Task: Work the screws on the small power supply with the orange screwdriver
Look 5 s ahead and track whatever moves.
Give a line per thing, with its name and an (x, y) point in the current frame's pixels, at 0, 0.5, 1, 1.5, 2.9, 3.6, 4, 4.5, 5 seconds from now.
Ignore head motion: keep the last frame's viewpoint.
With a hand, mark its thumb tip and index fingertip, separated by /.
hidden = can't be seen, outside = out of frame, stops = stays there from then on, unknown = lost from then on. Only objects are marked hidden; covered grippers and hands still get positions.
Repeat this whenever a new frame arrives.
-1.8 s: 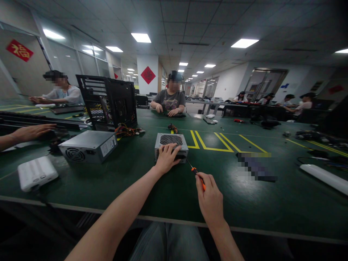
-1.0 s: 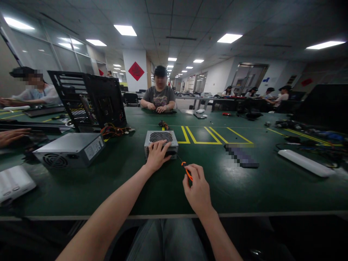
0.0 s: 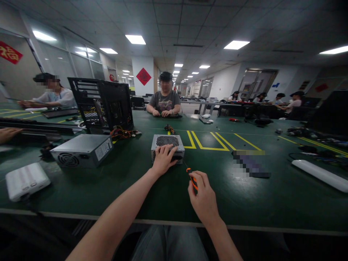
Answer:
right hand: (191, 182)/(190, 175) (191, 182)/(190, 175) (191, 181)/(191, 174) (191, 181)/(191, 174) (191, 180)/(194, 175) (192, 179)/(191, 175) (194, 180)/(191, 178) (194, 177)/(193, 174) (193, 173)/(194, 172)

